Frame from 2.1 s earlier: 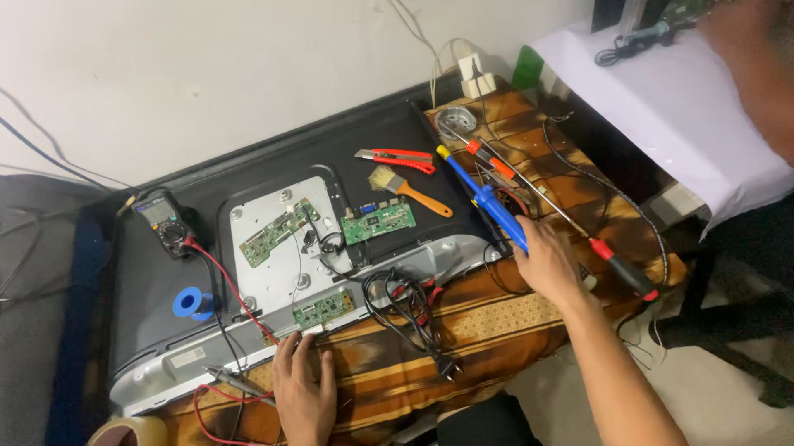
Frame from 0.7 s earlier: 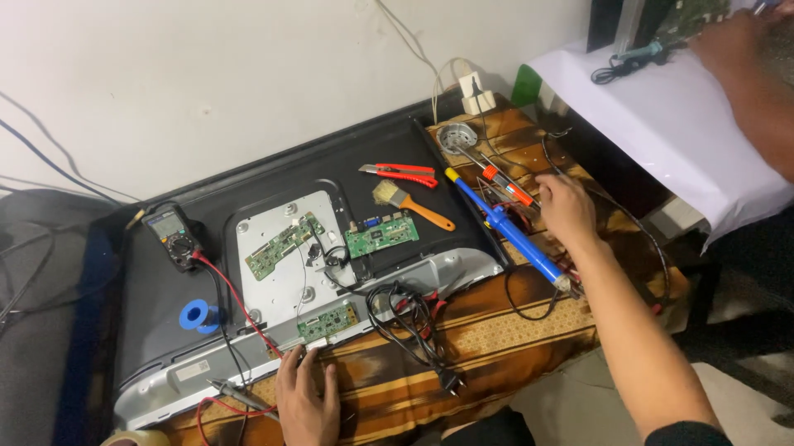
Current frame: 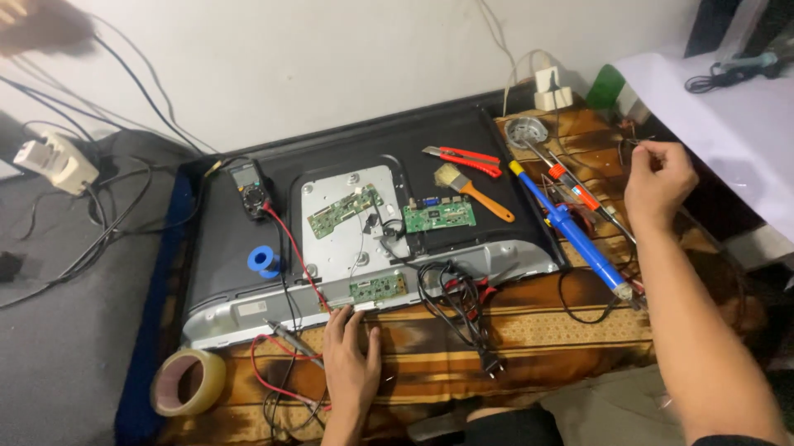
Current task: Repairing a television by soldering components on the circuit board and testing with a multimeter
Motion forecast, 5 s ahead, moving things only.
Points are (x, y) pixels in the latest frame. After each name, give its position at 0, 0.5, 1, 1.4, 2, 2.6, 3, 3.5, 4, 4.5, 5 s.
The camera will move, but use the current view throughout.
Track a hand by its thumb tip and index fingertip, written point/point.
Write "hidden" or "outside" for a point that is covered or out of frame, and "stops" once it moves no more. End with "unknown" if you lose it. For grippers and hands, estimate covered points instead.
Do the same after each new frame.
short thin orange wire: (633, 142) (423, 235) (402, 218) (393, 222) (389, 217) (388, 215) (379, 222) (394, 236) (397, 225) (395, 228) (407, 233)
left hand: (373, 330)/(361, 312) (373, 275)/(355, 252) (369, 219)/(376, 220) (351, 218)/(359, 229) (343, 219)/(352, 224) (323, 221)/(333, 221) (365, 224)/(370, 225) (394, 242)/(398, 240) (377, 229)/(372, 214) (372, 228)/(375, 224) (409, 240)/(407, 231)
right hand: (646, 149)/(644, 145) (431, 238)/(428, 234) (429, 218)/(427, 217) (433, 217)/(432, 225) (433, 214)/(432, 219) (447, 210)/(444, 212) (411, 236)/(411, 213) (395, 242)/(392, 234) (412, 224)/(410, 222) (413, 223)/(412, 222) (409, 226)/(404, 224)

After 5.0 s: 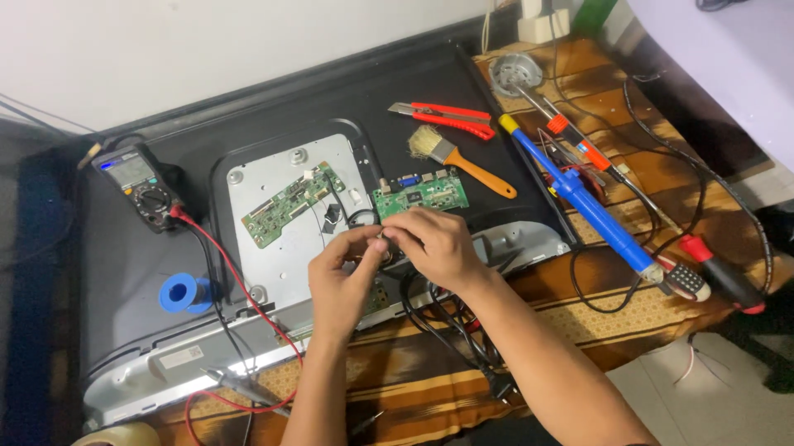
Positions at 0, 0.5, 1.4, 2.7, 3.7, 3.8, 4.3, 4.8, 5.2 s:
short thin orange wire: (382, 235) (385, 218) (381, 231) (388, 236) (380, 236) stops
left hand: (385, 243)/(380, 229) (361, 238)/(362, 235) (376, 240)/(376, 239) (377, 240)/(380, 238) (371, 236)/(378, 238) (374, 237)/(379, 239) (369, 236)/(377, 239) stops
right hand: (385, 227)/(377, 225) (404, 201)/(400, 200) (385, 227)/(380, 224) (399, 219)/(399, 235) (383, 233)/(380, 229) (385, 231)/(383, 229) (387, 223)/(385, 224) (382, 237)/(378, 237) (387, 231)/(382, 221)

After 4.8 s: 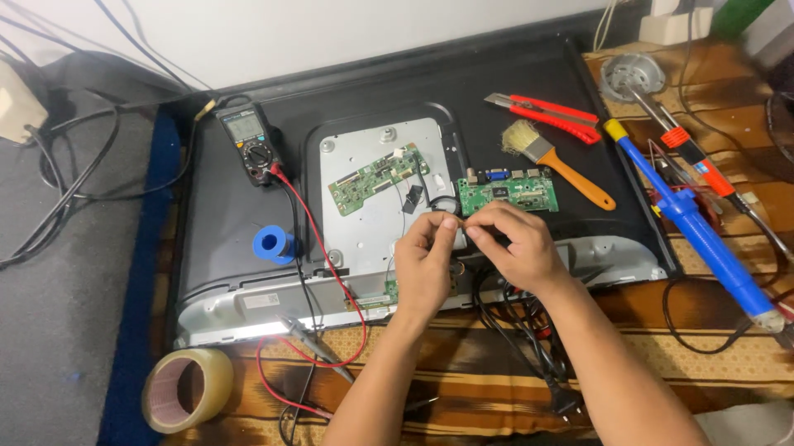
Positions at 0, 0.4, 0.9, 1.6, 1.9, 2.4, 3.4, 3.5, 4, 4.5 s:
short thin orange wire: (462, 223) (467, 220) (467, 221) (469, 224) (472, 225) (471, 226) (482, 222) stops
left hand: (449, 221)/(459, 223) (452, 221)/(458, 224) (451, 223)/(458, 224) (460, 227)/(463, 229) (466, 229)/(466, 230) (466, 230)/(464, 228) (470, 232)/(474, 222) (470, 233)/(475, 222) (479, 234)/(470, 195) (477, 233)/(478, 229)
right hand: (468, 227)/(465, 226) (475, 221)/(473, 210) (475, 220)/(469, 212) (472, 221)/(470, 219) (474, 219)/(472, 221) (477, 222)/(473, 223) (497, 205)/(490, 210) (501, 203)/(494, 208) (481, 218)/(480, 220) (486, 213)/(481, 218)

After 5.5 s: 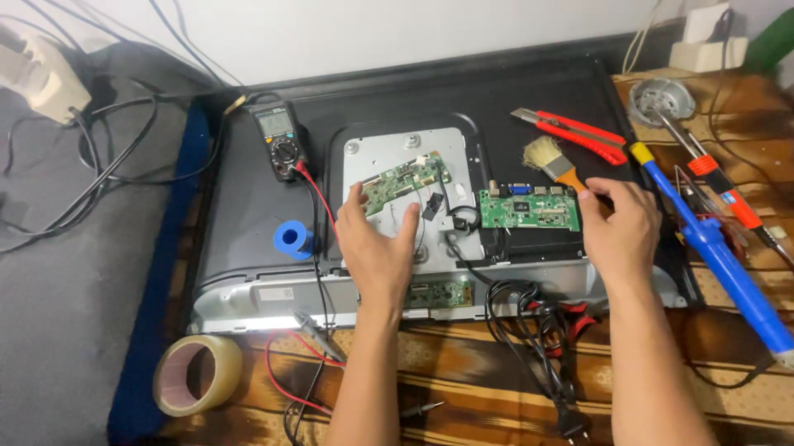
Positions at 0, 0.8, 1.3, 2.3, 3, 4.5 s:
green circuit board with blue VGA port: (528, 208) (548, 209) (516, 193) (511, 197) (504, 196) (510, 194)
red utility knife: (574, 134) (574, 134) (574, 134) (574, 145) (656, 141) (639, 217)
left hand: (411, 206)/(357, 185) (547, 228)/(540, 171) (525, 196)/(492, 179) (510, 189)/(487, 186) (504, 186)/(481, 192) (506, 207)/(487, 187)
right hand: (589, 194)/(590, 184) (582, 195)/(592, 172) (592, 186)/(605, 171) (582, 170)/(600, 147) (636, 141)/(676, 106) (582, 191)/(586, 173)

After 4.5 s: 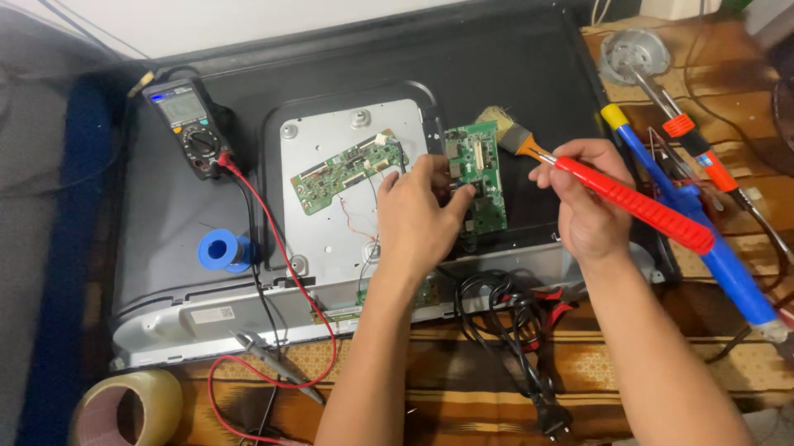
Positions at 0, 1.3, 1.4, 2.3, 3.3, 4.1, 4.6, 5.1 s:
green circuit board with blue VGA port: (475, 178) (482, 178) (482, 177) (470, 185) (465, 184) (475, 184) (426, 228) (415, 240)
red utility knife: (620, 198) (595, 204) (589, 207) (559, 149) (556, 156) stops
orange soldering iron: (692, 141) (692, 141) (692, 141) (692, 141) (696, 130) (705, 121) (759, 110) (707, 116)
left hand: (471, 195)/(448, 172) (471, 205)/(454, 168) (470, 206)/(455, 167) (463, 198)/(440, 170) (458, 195)/(437, 177) (465, 186)/(448, 180) (409, 242)/(397, 240) (399, 263)/(375, 242)
right hand: (556, 171)/(560, 148) (507, 195)/(506, 184) (501, 199)/(503, 185) (570, 156)/(591, 136) outside/(734, 164) outside/(735, 141) outside/(776, 144) (759, 139)/(747, 144)

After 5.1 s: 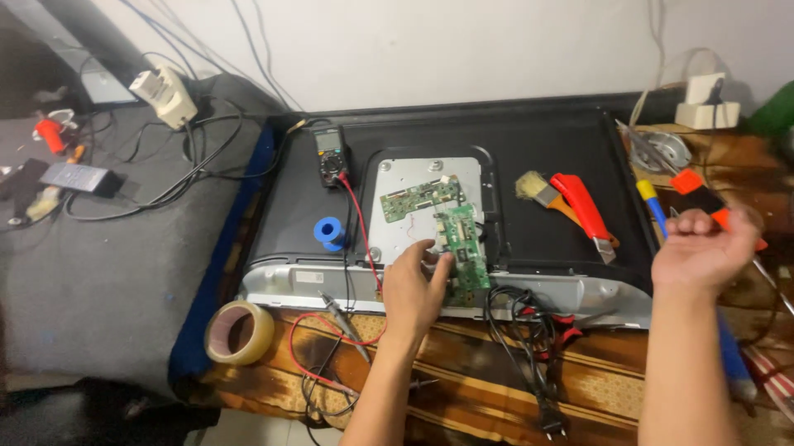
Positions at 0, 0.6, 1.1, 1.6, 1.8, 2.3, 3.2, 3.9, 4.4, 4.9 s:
orange soldering iron: (702, 198) (658, 213) (524, 245) (503, 256) (533, 244) (578, 248) (558, 256) stops
blue solder spool: (330, 233) (323, 225) (461, 279) (458, 282) (447, 282) (424, 260) (429, 268) stops
left hand: (448, 256)/(433, 242) (335, 227)/(321, 211) (481, 273)/(477, 266) (472, 274)/(469, 272) (457, 275)/(455, 275) (436, 244)/(431, 247) (441, 257)/(433, 260) stops
right hand: (733, 215)/(728, 220) (677, 225)/(670, 205) (502, 268)/(509, 245) (503, 262)/(490, 255) (523, 252)/(523, 245) (587, 245)/(584, 244) (565, 250)/(564, 250) stops

